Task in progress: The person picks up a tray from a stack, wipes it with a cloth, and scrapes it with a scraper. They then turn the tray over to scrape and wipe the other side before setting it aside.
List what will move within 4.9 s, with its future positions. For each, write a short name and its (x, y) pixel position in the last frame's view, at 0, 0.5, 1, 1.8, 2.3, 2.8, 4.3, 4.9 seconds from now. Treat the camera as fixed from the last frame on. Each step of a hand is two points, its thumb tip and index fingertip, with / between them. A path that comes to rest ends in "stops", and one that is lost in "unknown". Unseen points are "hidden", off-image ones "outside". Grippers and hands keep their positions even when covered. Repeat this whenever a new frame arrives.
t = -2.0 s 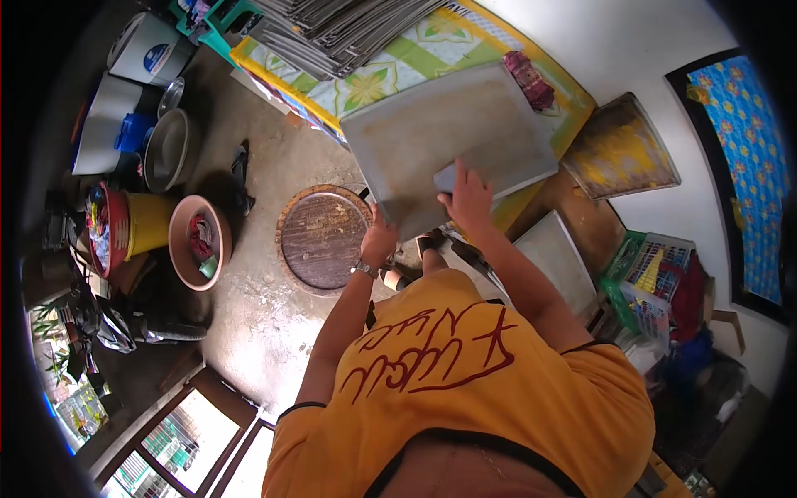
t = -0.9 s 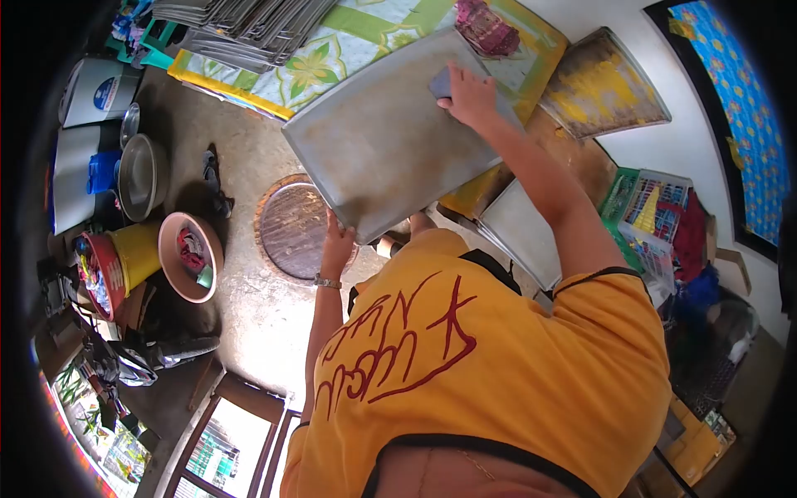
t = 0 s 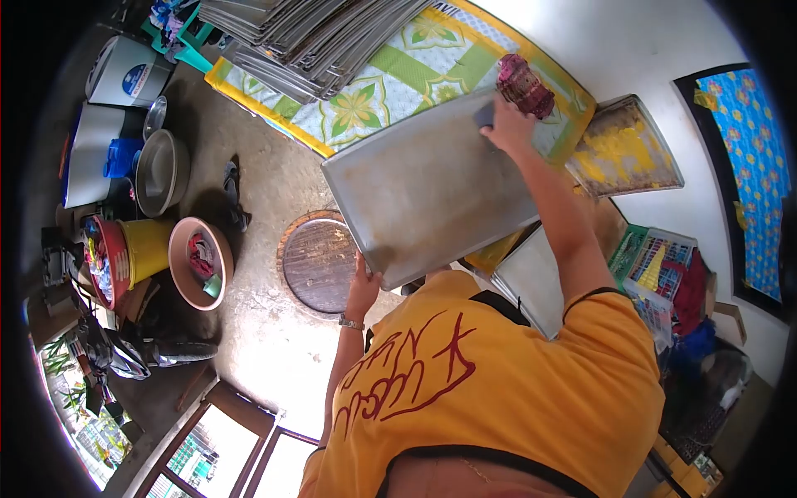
dark square scraper: (486, 116) (424, 137) (432, 78) (429, 64) stops
maroon patterned cloth: (526, 86) (526, 86) (526, 86) (494, 95) (287, 223) (368, 142) (359, 141) (354, 273)
left hand: (378, 275)/(356, 248) (378, 274)/(358, 249) (375, 262)/(351, 239) (377, 248)/(344, 224) (379, 245)/(344, 223) (374, 237)/(348, 217) (364, 258)/(405, 259) (320, 256)/(362, 242)
right hand: (484, 131)/(500, 97) (426, 146)/(447, 114) (429, 78)/(461, 67) (487, 107)/(495, 89) (297, 215)/(293, 208) (352, 162)/(342, 147) (348, 160)/(338, 146) (368, 273)/(366, 256)

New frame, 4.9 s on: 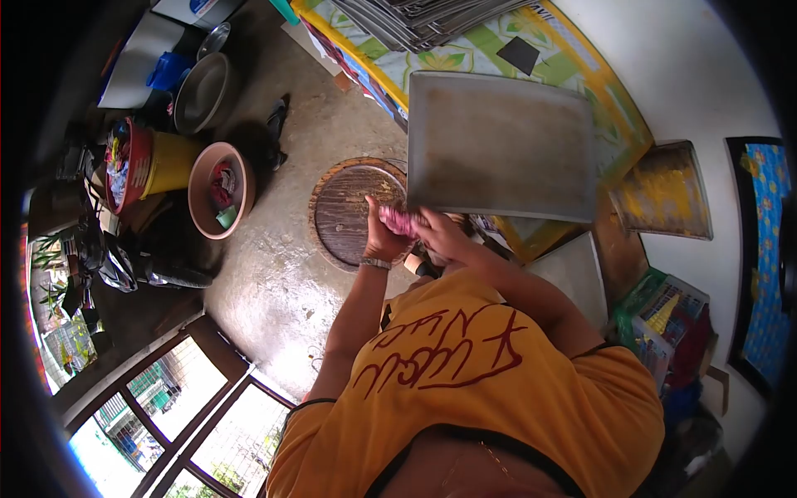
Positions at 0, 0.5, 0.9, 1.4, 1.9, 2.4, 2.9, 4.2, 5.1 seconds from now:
gray metal baking tray: (501, 144) (502, 145) (504, 148) (519, 155) (511, 141) (508, 129) (513, 132) stops
maroon patterned cloth: (401, 222) (587, 177) (409, 194) (434, 142) (510, 173) (575, 109) (596, 155) (558, 208) (595, 170)
left hand: (370, 195)/(416, 194) (401, 190)/(406, 186) (391, 185)/(408, 190) (410, 183)/(433, 169) (475, 179)/(460, 138) stops
right hand: (417, 224)/(418, 208) (578, 182)/(588, 175) (411, 209)/(412, 191) (436, 149)/(441, 131) (491, 171)/(485, 149) (562, 100)/(558, 87) (587, 146)/(588, 135) (546, 211)/(541, 193) (584, 165)/(589, 145)

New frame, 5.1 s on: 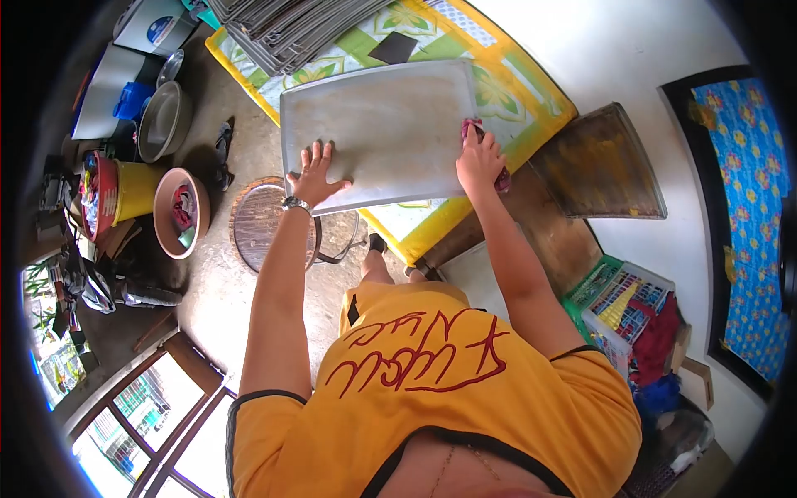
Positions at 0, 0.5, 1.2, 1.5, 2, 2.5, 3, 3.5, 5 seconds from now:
maroon patterned cloth: (484, 154) (472, 82) (442, 183) (483, 148) (445, 81) (473, 65) (464, 70) (460, 76) (479, 85)
right hand: (469, 150)/(473, 128) (452, 71)/(459, 60) (437, 197)/(435, 173) (472, 148)/(487, 134) (420, 74)/(423, 61) (443, 58)/(450, 51) (439, 60)/(447, 61) (433, 54)/(445, 57) (465, 66)/(476, 62)

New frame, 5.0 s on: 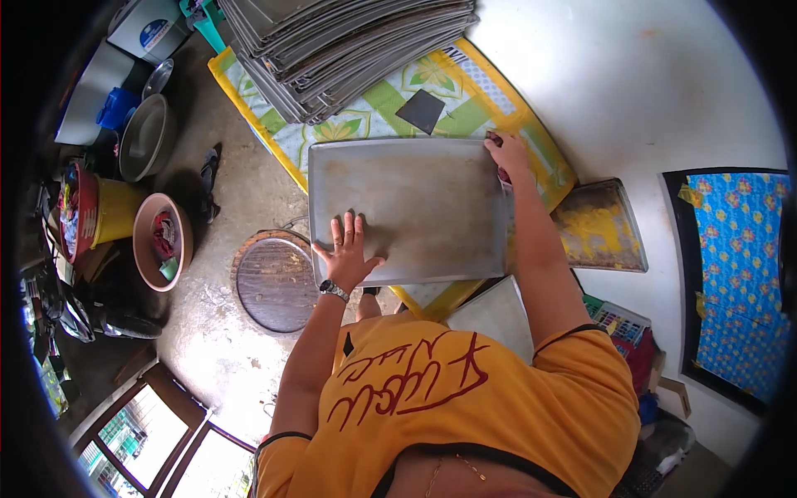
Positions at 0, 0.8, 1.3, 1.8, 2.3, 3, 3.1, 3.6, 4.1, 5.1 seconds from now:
maroon patterned cloth: (501, 158) (503, 161) (495, 160) (491, 168) (338, 172) (321, 245) (327, 222) (337, 250) (482, 288) (398, 244)
right hand: (491, 138)/(499, 133) (477, 138)/(490, 147) (469, 139)/(482, 142) (470, 146)/(493, 141) (316, 178)/(305, 166) (296, 227)/(286, 218) (302, 201)/(295, 190) (328, 268)/(316, 249) (466, 298)/(459, 293) (393, 253)/(381, 236)

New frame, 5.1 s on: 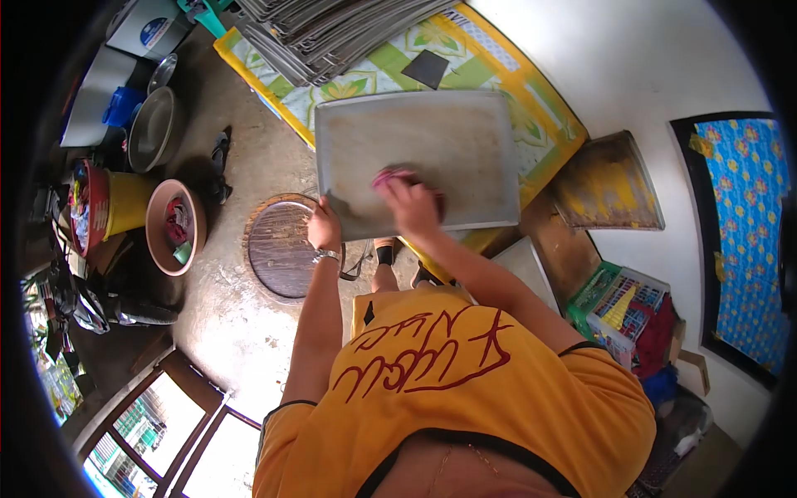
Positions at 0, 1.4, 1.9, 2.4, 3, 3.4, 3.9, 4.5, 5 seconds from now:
gray metal baking tray: (417, 162) (421, 162) (430, 170) (455, 131) (442, 116) (446, 117) (431, 124) (344, 70) (341, 66)
maroon patterned cloth: (408, 192) (557, 201) (568, 219) (610, 205) (482, 208) (482, 210) (477, 193) (463, 190) (463, 190)
left hand: (324, 197)/(324, 208) (329, 201)/(316, 206) (377, 240)/(406, 215) (379, 109)/(390, 86) (407, 73)/(391, 78) (420, 79)/(394, 88) (401, 113)/(375, 134) (282, 77)/(262, 100) (278, 74)/(259, 98)
right hand: (404, 202)/(390, 184) (541, 195)/(545, 175) (562, 198)/(566, 182) (589, 164)/(611, 150) (456, 196)/(452, 174) (461, 203)/(458, 185) (460, 185)/(468, 164) (427, 72)/(457, 65) (432, 83)/(462, 73)

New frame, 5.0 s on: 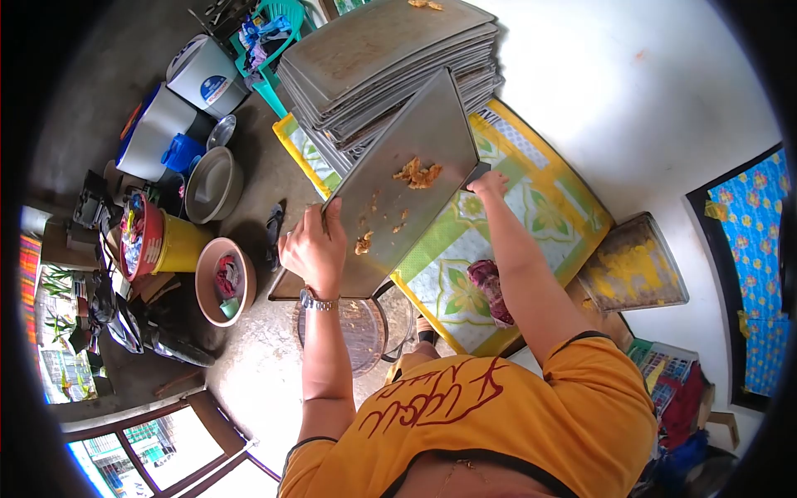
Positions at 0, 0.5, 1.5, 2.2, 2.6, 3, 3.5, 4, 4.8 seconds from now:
gray metal baking tray: (386, 197) (374, 209) (382, 226) (380, 231) (374, 234) (378, 239) (384, 243) (388, 230) (389, 225)
dark square scraper: (477, 174) (474, 185) (460, 190) (360, 273) (381, 209) (461, 214) (443, 236) (468, 210) (395, 219)
left hand: (336, 201)/(320, 218) (326, 216)/(312, 232) (348, 186)/(328, 202) (355, 187)/(332, 197) (354, 188)/(330, 202) (357, 194)/(335, 208) (366, 204)/(341, 216) (358, 191)/(333, 207) (367, 185)/(344, 201)
right hand: (469, 186)/(496, 174) (471, 189)/(501, 181) (451, 194)/(471, 185) (368, 273)/(373, 260) (378, 222)/(401, 202) (442, 217)/(472, 209) (421, 244)/(447, 230) (444, 215)/(477, 203) (393, 227)/(415, 202)

